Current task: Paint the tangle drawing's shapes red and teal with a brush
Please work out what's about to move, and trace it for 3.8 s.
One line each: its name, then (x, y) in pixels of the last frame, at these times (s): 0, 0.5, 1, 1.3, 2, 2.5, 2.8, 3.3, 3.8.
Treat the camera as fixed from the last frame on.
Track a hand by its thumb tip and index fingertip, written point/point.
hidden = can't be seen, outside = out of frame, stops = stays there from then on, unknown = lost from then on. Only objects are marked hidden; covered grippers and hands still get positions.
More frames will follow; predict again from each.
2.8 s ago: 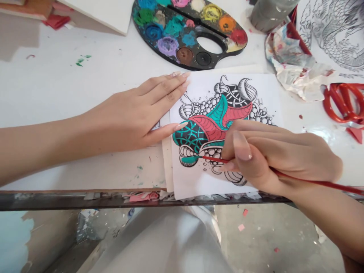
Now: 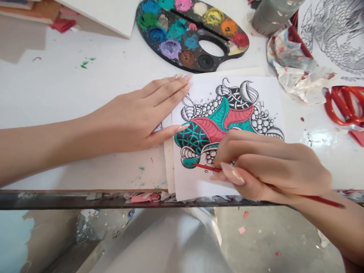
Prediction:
thin red paintbrush: (266, 185) (277, 183) (266, 183) (258, 183) (252, 184) (247, 184) (262, 179) (250, 183) (253, 180)
left hand: (181, 128)/(189, 87) (179, 129)/(193, 87) (180, 126)/(191, 87) (179, 130)/(192, 87) (179, 130)/(194, 88) (180, 130)/(195, 88) (181, 129)/(194, 88) (183, 129)/(190, 88) (179, 131)/(196, 87)
right hand: (209, 164)/(240, 188) (215, 157)/(238, 184) unknown

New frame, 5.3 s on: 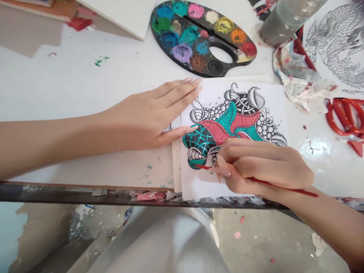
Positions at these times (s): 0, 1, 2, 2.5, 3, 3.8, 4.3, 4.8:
thin red paintbrush: (256, 180) (259, 176) (258, 183) (256, 183) (257, 184) (264, 182) (276, 180) (276, 181)
left hand: (187, 132)/(206, 90) (188, 131)/(202, 92) (192, 132)/(202, 92) (192, 132)/(200, 92) (190, 130)/(200, 92) (191, 131)/(198, 92) (189, 130)/(201, 92) (190, 131)/(202, 92)
right hand: (219, 159)/(256, 190) (226, 155)/(265, 186) (220, 157)/(256, 190) (220, 159)/(257, 194) (217, 160)/(257, 195) (226, 156)/(269, 190) (223, 156)/(261, 186) (184, 176)/(221, 171)

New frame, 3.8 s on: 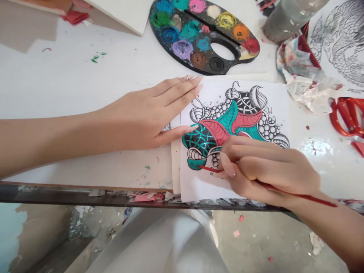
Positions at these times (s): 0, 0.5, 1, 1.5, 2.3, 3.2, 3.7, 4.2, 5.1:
thin red paintbrush: (267, 186) (280, 184) (281, 185) (276, 181) (270, 175) (276, 175) (288, 173) (286, 178) (293, 185)
left hand: (191, 130)/(199, 90) (189, 130)/(202, 90) (190, 130)/(203, 90) (190, 129)/(200, 90) (189, 131)/(203, 90) (185, 132)/(208, 90) (185, 132)/(209, 89) (188, 132)/(201, 90) (190, 131)/(205, 88)
right hand: (227, 157)/(272, 193) (224, 157)/(264, 190) (183, 178)/(221, 173) unknown

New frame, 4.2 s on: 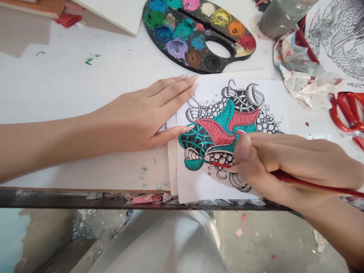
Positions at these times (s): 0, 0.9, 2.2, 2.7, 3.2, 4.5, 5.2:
thin red paintbrush: (282, 177) (289, 184) outside outside (220, 6) (291, 163) (280, 168)
right hand: (191, 156)/(239, 170) (237, 147)/(288, 184) outside outside outside (225, 138)/(255, 176) (221, 140)/(289, 171)

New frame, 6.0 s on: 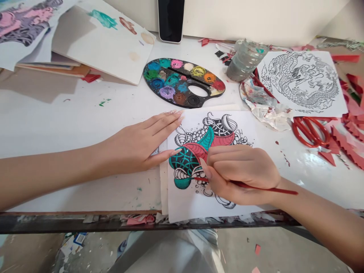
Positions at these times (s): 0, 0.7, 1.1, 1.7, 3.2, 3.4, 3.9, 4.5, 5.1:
right hand: (202, 161)/(249, 184) (202, 162)/(249, 188) (202, 163)/(247, 187) (200, 163)/(246, 186) (200, 161)/(241, 190) (201, 161)/(241, 188) (199, 162)/(240, 191) (199, 164)/(237, 194) (199, 165)/(237, 195)

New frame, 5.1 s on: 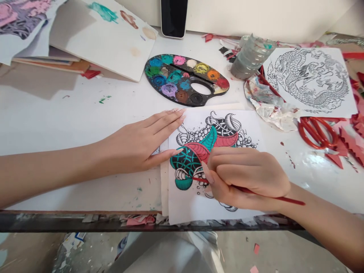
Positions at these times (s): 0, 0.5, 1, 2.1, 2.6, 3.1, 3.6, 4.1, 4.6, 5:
thin red paintbrush: (246, 190) (245, 190) (244, 190) (242, 193) (244, 194) (243, 191) (245, 192) (242, 191) (241, 194) (238, 192)
right hand: (201, 166)/(242, 199) (202, 165)/(244, 198) (202, 163)/(242, 196) (199, 165)/(237, 199) (201, 166)/(237, 202) (202, 165)/(239, 199) (201, 164)/(240, 198) (204, 165)/(246, 203) (200, 167)/(233, 204) (199, 164)/(233, 200)

